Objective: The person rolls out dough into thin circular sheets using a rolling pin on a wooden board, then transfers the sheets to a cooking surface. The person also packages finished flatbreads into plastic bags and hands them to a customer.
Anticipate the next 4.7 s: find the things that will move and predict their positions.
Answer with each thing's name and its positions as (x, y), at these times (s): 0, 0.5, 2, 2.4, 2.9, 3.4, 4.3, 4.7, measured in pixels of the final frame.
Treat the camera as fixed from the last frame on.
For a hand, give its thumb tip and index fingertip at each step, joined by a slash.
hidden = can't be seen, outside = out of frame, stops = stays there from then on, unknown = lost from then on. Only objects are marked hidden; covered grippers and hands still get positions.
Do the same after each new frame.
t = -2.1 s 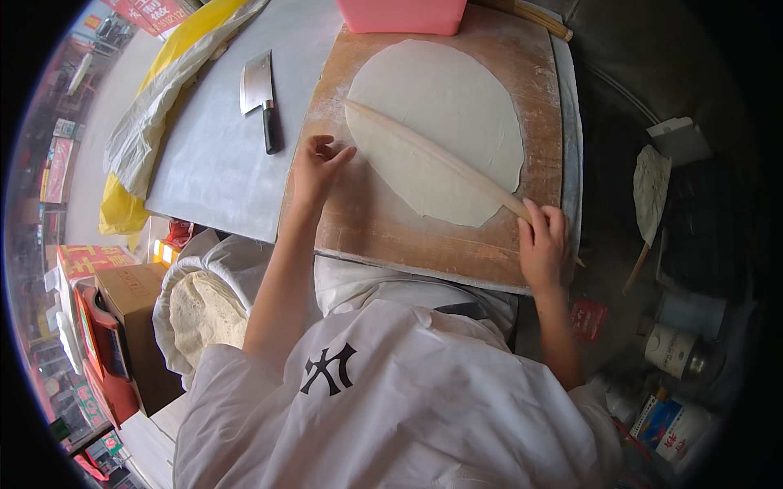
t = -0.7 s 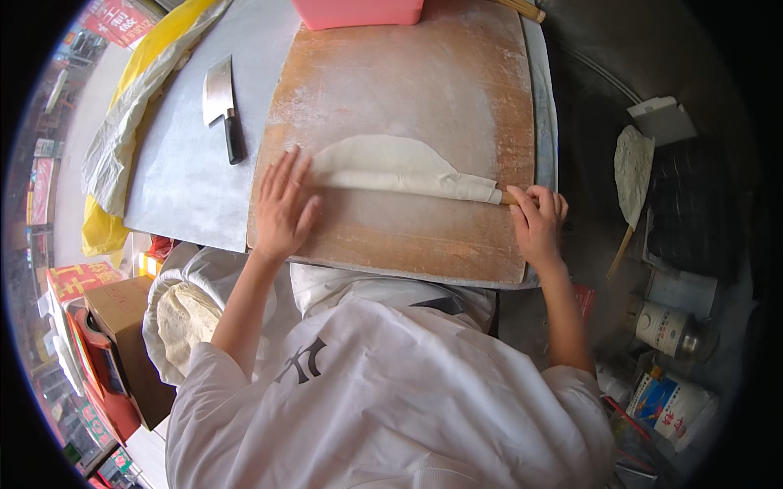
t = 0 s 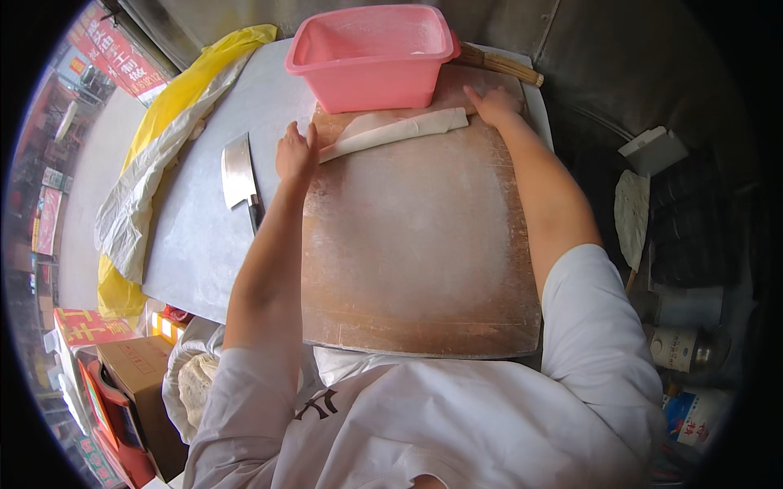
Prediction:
tapered wooden rolling pin: (399, 131) (447, 284) (402, 295) (439, 269) (439, 269) (439, 269) (439, 269) (438, 207)
round raw dough sheet: (391, 128) (416, 213) (417, 219) (432, 204) (432, 204) (432, 204) (432, 204) (423, 184)
browned flatbread: (631, 216) (631, 216) (631, 216) (623, 208) (632, 184) (637, 209) (616, 199) (614, 203)
long flat wooden turning stick: (631, 279) (631, 279) (631, 279) (621, 273) (653, 315) (615, 269) (576, 222) (579, 235)
left hand: (311, 134)/(294, 128) (340, 308)/(340, 294) (381, 281)/(384, 231) (479, 172)/(480, 135) (609, 205)/(573, 193) (608, 229)/(610, 236) (362, 262)/(372, 254) (488, 203)/(485, 173)
right hand: (462, 93)/(484, 91) (533, 269)/(544, 240) (567, 302)/(576, 288) (616, 280)/(606, 292) (645, 339)/(644, 335) (603, 291)/(599, 290) (565, 237)/(567, 241) (502, 283)/(519, 260)

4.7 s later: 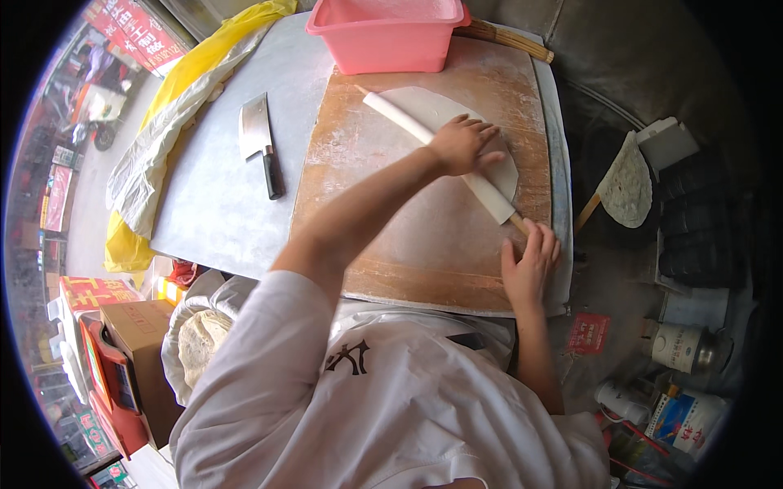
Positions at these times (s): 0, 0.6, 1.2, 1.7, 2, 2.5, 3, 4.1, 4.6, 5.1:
tapered wooden rolling pin: (455, 159) (441, 216) (415, 91) (453, 234) (457, 248) (414, 223) (459, 168) (431, 137) (449, 192) (421, 207)
round raw dough sheet: (443, 141) (431, 206) (414, 92) (432, 169) (431, 183) (442, 179) (446, 143) (425, 133) (434, 156) (440, 180)
left hand: (504, 165)/(503, 138) (365, 207)/(357, 173) (336, 87)/(313, 87) (343, 256)/(342, 242) (334, 219)/(324, 205) (393, 185)/(394, 159) (536, 184)/(536, 161) (363, 105)/(343, 91) (341, 229)/(341, 210) (357, 208)/(346, 209)
right hand: (512, 243)/(530, 222) (500, 233)/(507, 191) (485, 71)/(509, 75) (537, 232)/(551, 205) (538, 290)/(541, 269) (463, 291)/(465, 266) (524, 241)/(534, 224) (472, 88)/(489, 89) (525, 191)/(544, 161) (485, 278)/(489, 251)

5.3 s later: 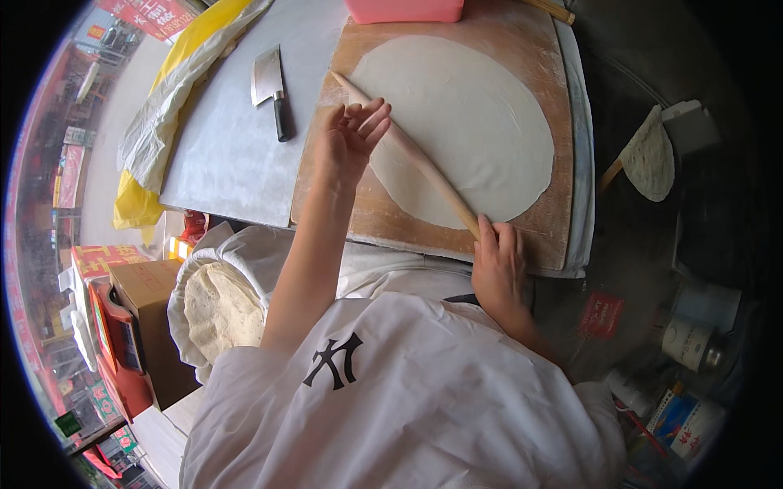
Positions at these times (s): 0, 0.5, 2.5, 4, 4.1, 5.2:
tapered wooden rolling pin: (423, 160) (429, 167) (386, 190) (461, 170) (456, 172) (454, 122)
round raw dough sheet: (455, 130) (458, 132) (451, 125) (451, 154) (451, 156) (451, 90)
browned flatbread: (648, 156) (648, 156) (665, 145) (658, 170) stops
long flat wooden turning stick: (609, 174) (609, 174) (654, 214) (644, 239) stops
left hand: (355, 106)/(367, 113) (351, 102)/(369, 106) (371, 191)/(382, 150) (361, 160)/(357, 129) (360, 165)/(357, 132) (351, 158)/(338, 131)
right hand: (479, 244)/(484, 215) (480, 252)/(481, 223) (640, 228)/(649, 221) (562, 200)/(562, 182) (558, 195)/(560, 172) (542, 139)/(570, 113)

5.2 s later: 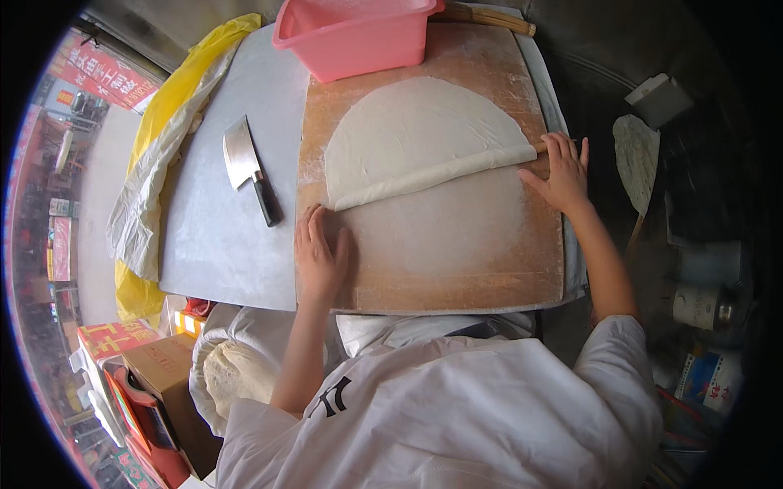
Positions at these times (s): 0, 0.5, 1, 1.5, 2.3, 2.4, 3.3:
tapered wooden rolling pin: (434, 175) (479, 220) (447, 193) (455, 209) stops
round raw dough sheet: (425, 141) (430, 181) (436, 178) (461, 163) stops
browned flatbread: (636, 159) (636, 159) (636, 159) (636, 159) (598, 37) (440, 32) (250, 395)
long flat wooden turning stick: (637, 227) (637, 227) (637, 227) (637, 227) (602, 141) (527, 150) (281, 312)
left hand: (340, 231)/(322, 207) (327, 229)/(315, 216) (350, 198)/(324, 190) (358, 153)/(346, 138) (314, 200)/(293, 185) (273, 221)/(248, 209) (274, 427)/(260, 431)
right hand: (522, 169)/(546, 135) (562, 273)/(566, 251) (501, 267)/(504, 240) (587, 263)/(591, 251) (603, 175)/(608, 186) (545, 190)/(555, 198) (340, 311)/(311, 312)

